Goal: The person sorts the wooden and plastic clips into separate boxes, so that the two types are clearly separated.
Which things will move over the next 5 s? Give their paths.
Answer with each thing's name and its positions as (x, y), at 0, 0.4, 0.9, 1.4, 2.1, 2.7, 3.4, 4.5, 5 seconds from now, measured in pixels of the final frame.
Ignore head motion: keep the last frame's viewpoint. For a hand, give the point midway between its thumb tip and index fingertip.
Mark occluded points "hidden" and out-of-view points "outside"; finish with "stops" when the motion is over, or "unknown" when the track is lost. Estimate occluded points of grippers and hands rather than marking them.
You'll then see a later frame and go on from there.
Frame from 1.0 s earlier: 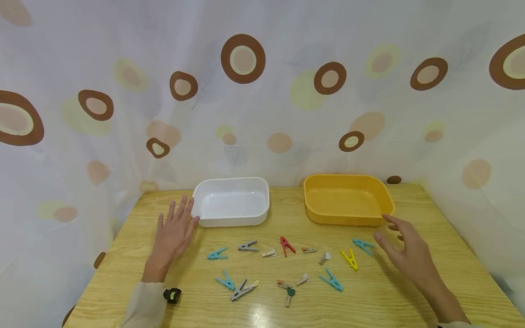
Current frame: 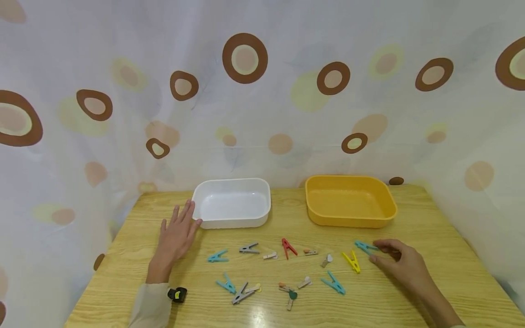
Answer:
light blue plastic clip: (363, 247) (364, 247) (354, 242) (340, 238) (311, 229) (285, 223) (259, 208) (224, 202) (217, 203)
right hand: (372, 245) (372, 247) (364, 242) (349, 237) (322, 229) (298, 222) (272, 208) (238, 201) (231, 201)

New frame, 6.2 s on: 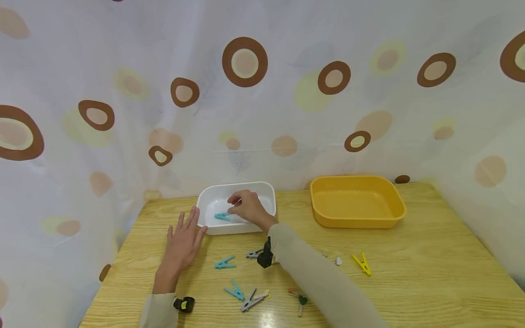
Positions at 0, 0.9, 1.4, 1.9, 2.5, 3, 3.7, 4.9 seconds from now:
yellow plastic clip: (363, 265) (363, 265) (363, 265) (363, 265) (363, 265) (363, 265) (363, 264) (325, 243)
right hand: (236, 205) (269, 212) (297, 222) (324, 232) (354, 247) (364, 257) (369, 265) (332, 243)

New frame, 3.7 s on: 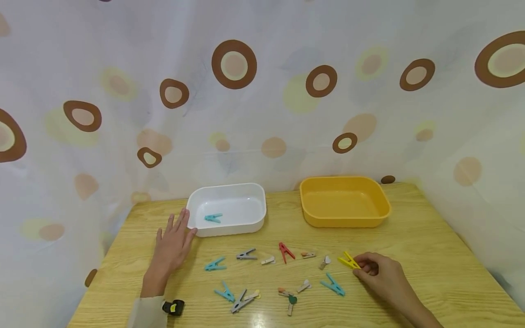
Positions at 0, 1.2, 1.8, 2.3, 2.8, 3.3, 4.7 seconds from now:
yellow plastic clip: (350, 261) (314, 242) (285, 226) (261, 215) (246, 210) (235, 209) (229, 217)
right hand: (356, 263) (321, 242) (294, 226) (272, 216) (257, 209) (245, 208) (239, 209)

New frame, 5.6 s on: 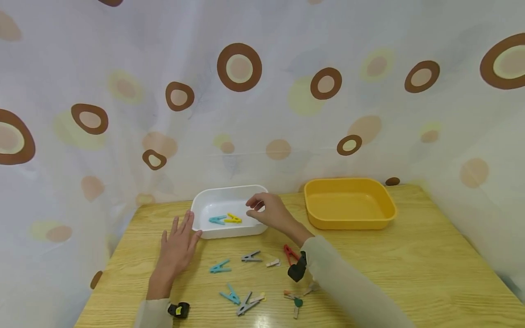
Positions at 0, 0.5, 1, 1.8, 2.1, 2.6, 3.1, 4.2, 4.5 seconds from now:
light blue plastic clip: (339, 288) (339, 288) (339, 288) (339, 288) (339, 288) (340, 288) (340, 287) (300, 255) (291, 241)
right hand: (254, 208) (273, 216) (296, 226) (330, 259) (337, 271) (341, 284) (341, 284) (305, 253) (296, 240)

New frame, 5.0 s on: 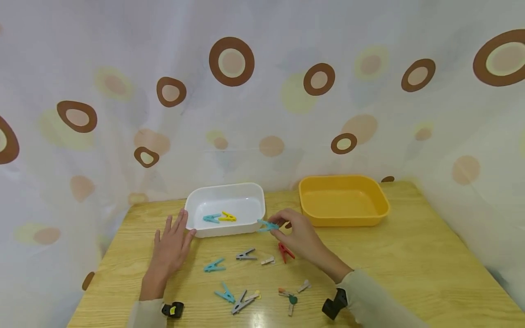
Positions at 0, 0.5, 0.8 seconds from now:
light blue plastic clip: (268, 226) (253, 211) (249, 210)
right hand: (275, 224) (260, 210) (257, 208)

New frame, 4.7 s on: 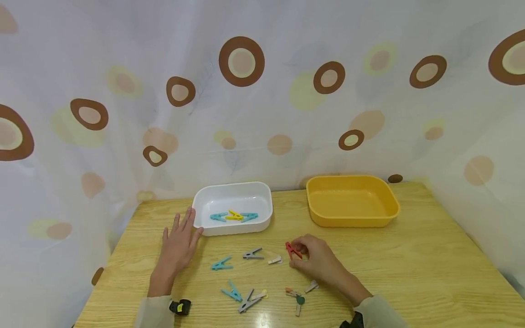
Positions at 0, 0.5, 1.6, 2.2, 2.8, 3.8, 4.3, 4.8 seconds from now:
red plastic clip: (292, 250) (291, 248) (279, 238) (258, 225) (238, 213) (218, 203) (215, 200) (213, 198)
right hand: (295, 251) (296, 249) (287, 240) (266, 228) (246, 216) (226, 204) (221, 202) (219, 200)

